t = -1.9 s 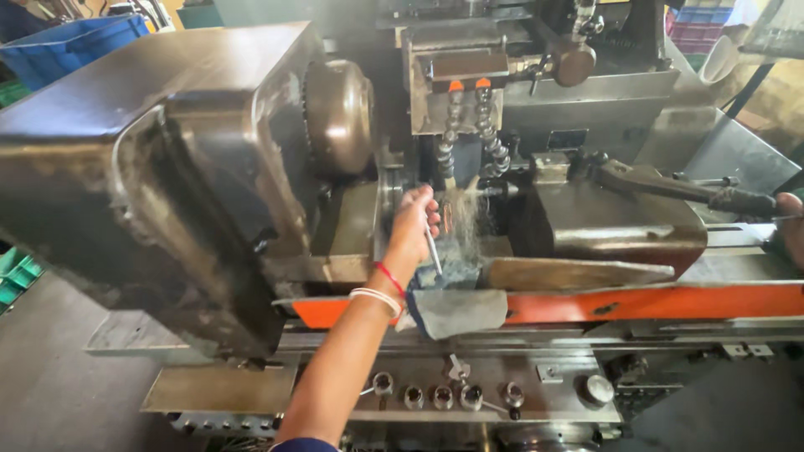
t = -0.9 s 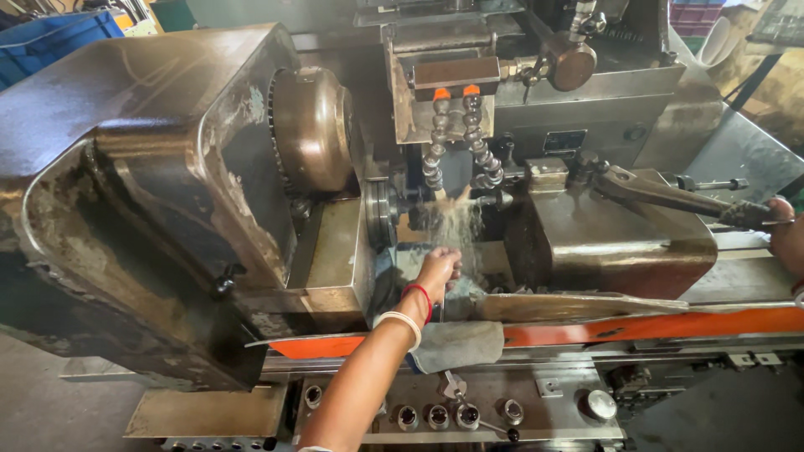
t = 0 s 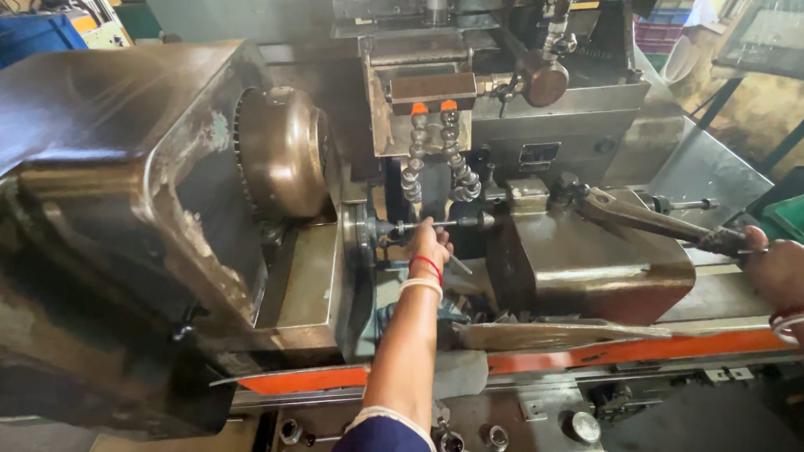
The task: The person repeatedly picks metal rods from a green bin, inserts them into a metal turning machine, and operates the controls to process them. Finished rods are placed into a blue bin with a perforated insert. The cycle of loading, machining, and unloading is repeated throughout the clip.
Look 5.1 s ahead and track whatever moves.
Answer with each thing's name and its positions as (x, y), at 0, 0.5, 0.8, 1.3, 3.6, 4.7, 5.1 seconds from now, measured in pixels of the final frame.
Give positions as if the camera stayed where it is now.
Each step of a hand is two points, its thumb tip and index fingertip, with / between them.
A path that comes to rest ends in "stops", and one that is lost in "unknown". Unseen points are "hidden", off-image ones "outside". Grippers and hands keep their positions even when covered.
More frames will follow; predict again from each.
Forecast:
steel rod: (437, 223) (435, 217) (435, 217) (431, 218) (411, 233) (322, 312) outside
steel rod: (455, 260) (450, 258) (450, 259) (450, 254) (437, 225) (410, 220) (410, 220)
small metal drive clamp: (401, 229) (401, 229) (401, 229) (403, 224) (398, 247) (378, 239) outside
left hand: (429, 219)/(433, 225) (425, 212)/(428, 224) (420, 213)/(428, 221) (407, 213)/(426, 218) (411, 226)/(411, 225) (394, 252)/(395, 252) outside
right hand: (747, 227)/(752, 262) (754, 231)/(750, 266) (751, 227)/(749, 266) (750, 232)/(748, 269) (734, 249)/(739, 286) outside/(382, 434) outside/(310, 424)

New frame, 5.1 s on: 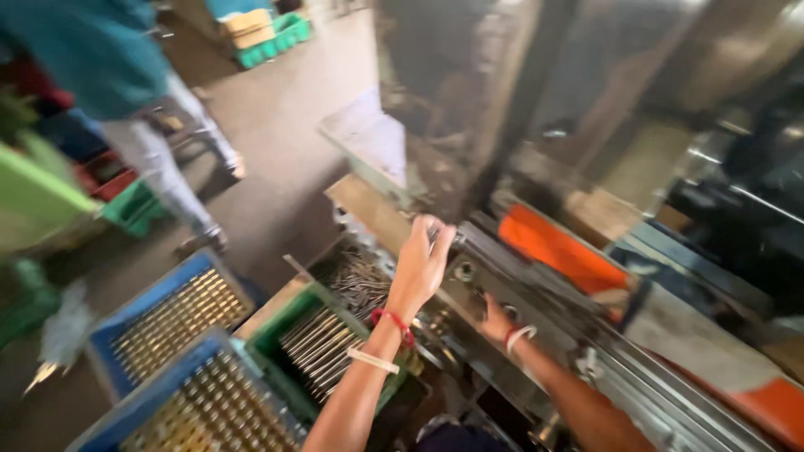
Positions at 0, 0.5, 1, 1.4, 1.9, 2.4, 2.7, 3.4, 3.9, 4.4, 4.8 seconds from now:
steel rod: (590, 275) (444, 319) (321, 356) (292, 366) outside hidden hidden hidden hidden hidden hidden
steel rod: hidden hidden hidden hidden hidden hidden (325, 389) (393, 367) (423, 374) (404, 396) (395, 401)
small metal drive clamp: (442, 234) (387, 287) (338, 334) (304, 379) hidden hidden hidden (369, 348) (398, 368) (385, 359) (378, 354)
thin metal hex key: hidden hidden hidden hidden hidden hidden hidden hidden hidden (452, 365) (452, 392)
left hand: (451, 230)/(440, 230) (336, 286)/(341, 302) (340, 326)/(341, 339) (256, 337)/(265, 355) outside outside outside (368, 325)/(378, 336) (427, 361)/(418, 363) (415, 367)/(402, 391) (413, 377)/(403, 399)
right hand: (472, 323)/(478, 290) (371, 301)/(373, 318) (340, 354)/(353, 352) (311, 383)/(311, 374) (352, 374)/(352, 368) (360, 377)/(364, 372) (317, 410)/(319, 392) (405, 394)/(418, 393) (443, 417)/(447, 419) (434, 425)/(429, 408) (406, 434)/(428, 437)

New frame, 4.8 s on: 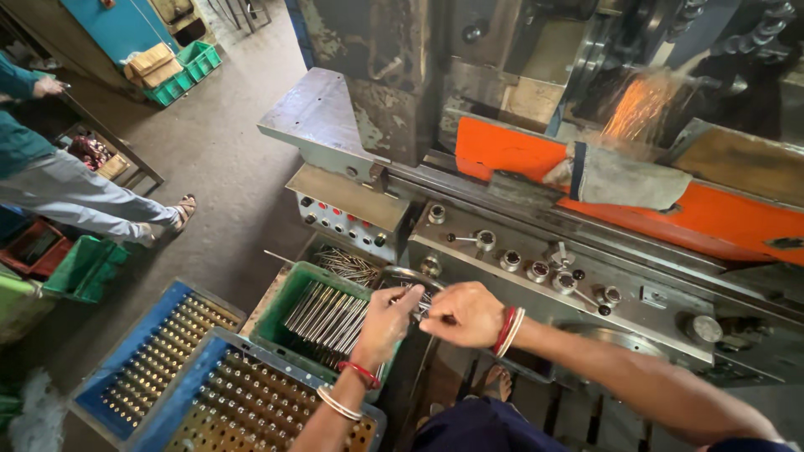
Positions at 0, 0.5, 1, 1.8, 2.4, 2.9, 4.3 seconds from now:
steel rod: hidden hidden hidden hidden (679, 65) (679, 65) (663, 82)
steel rod: (408, 308) (380, 327) (363, 277) (633, 129) hidden hidden (655, 133)
small metal drive clamp: (382, 284) (373, 285) hidden hidden hidden hidden (615, 78)
thin metal hex key: (452, 280) (462, 315) (699, 279) outside outside outside hidden
left hand: (417, 287)/(415, 307) (368, 268)/(374, 280) (355, 227)/(363, 228) (666, 67)/(666, 70) (659, 133)/(654, 136) (660, 134)/(655, 135) (643, 76)/(644, 86)
right hand: (425, 327)/(444, 324) (450, 313)/(479, 319) unknown

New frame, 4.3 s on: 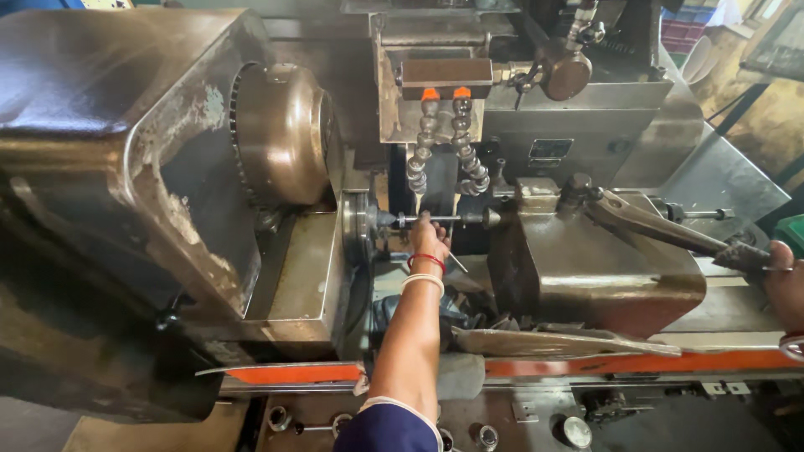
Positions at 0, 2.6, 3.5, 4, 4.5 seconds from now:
steel rod: (438, 218) (420, 234) (426, 227) (420, 235) (391, 245)
steel rod: (454, 259) (434, 219) (436, 219) (434, 221) (415, 225)
long metal tailstock lever with dark grip: (685, 236) (658, 239) (677, 242) (674, 238) hidden
thin metal hex key: hidden (740, 329) (762, 290) hidden hidden
left hand: (424, 212)/(428, 221) (411, 222)/(410, 220) (410, 215)/(418, 210) (407, 219)/(409, 215) (414, 235)/(408, 228)
right hand: (766, 237)/(759, 271) (745, 276)/(758, 299) (760, 273)/(784, 304) (756, 267)/(792, 272) (451, 440)/(430, 414)

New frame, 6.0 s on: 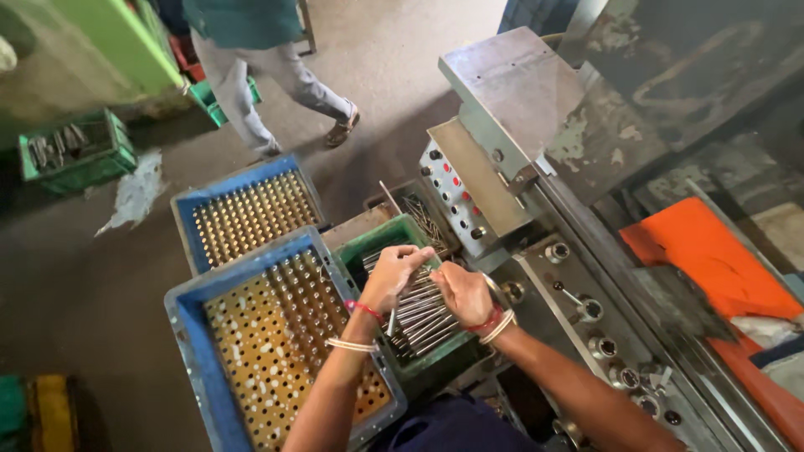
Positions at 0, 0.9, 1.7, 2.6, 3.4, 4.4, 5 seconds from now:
steel rod: (396, 305) (334, 384) hidden hidden hidden hidden hidden
steel rod: hidden hidden (417, 322) (463, 321) (451, 360) hidden (667, 283)
small metal drive clamp: (425, 261) hidden hidden (441, 303) (471, 320) hidden hidden
left hand: (430, 249)/(427, 264) (345, 386)/(332, 392) (343, 372)/(335, 382) (442, 284)/(450, 295) (499, 317)/(487, 336) (414, 270)/(417, 276) (719, 235)/(721, 238)
right hand: (438, 269)/(445, 280) (407, 271)/(410, 270) (407, 330)/(412, 323) (478, 346)/(489, 349) (522, 379)/(527, 369) (591, 434)/outside outside

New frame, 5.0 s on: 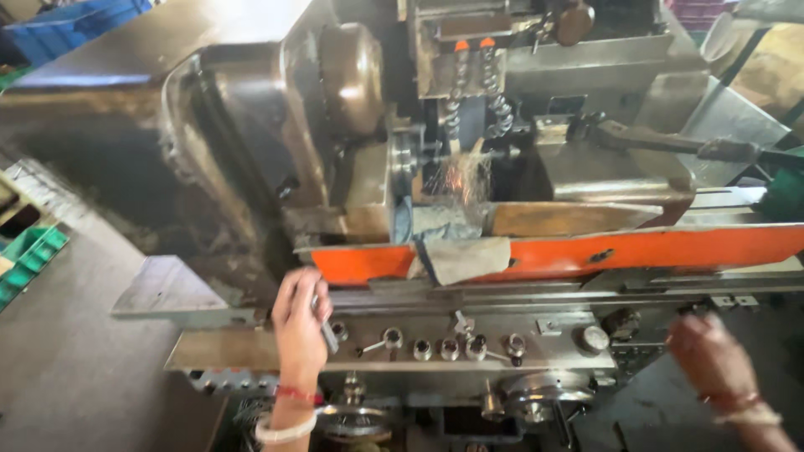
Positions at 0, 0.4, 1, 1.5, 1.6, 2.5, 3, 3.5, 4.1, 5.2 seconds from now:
steel rod: hidden hidden (472, 161) (472, 161) (472, 161) (472, 161) (472, 162) (473, 157) (472, 159) (458, 178)
steel rod: (324, 326) (440, 200) hidden hidden hidden (488, 208) (487, 203) (483, 196) (482, 197) (471, 176)
long metal tailstock lever with dark grip: (678, 144) (692, 145) (684, 154) (680, 153) (680, 152) (684, 154) (685, 156) (687, 160) (684, 155) hidden
small metal drive clamp: hidden hidden hidden hidden hidden (440, 173) (440, 173) (440, 170) (443, 171) (436, 194)
left hand: (309, 282)/(316, 280) (437, 153)/(436, 153) (477, 201)/(476, 200) (482, 211)/(480, 209) (481, 212)/(479, 210) (467, 167)/(472, 173) (461, 165)/(466, 173) (455, 160)/(463, 165) (448, 168)/(455, 172) (448, 176)/(448, 175)
right hand: (678, 337)/(680, 336) (772, 161)/(781, 165) (739, 146)/(747, 175) (739, 146)/(743, 174) (740, 146)/(743, 174) (753, 143)/(753, 172) (761, 142)/(758, 170) (772, 149)/(763, 179) (758, 156)/(751, 187) unknown

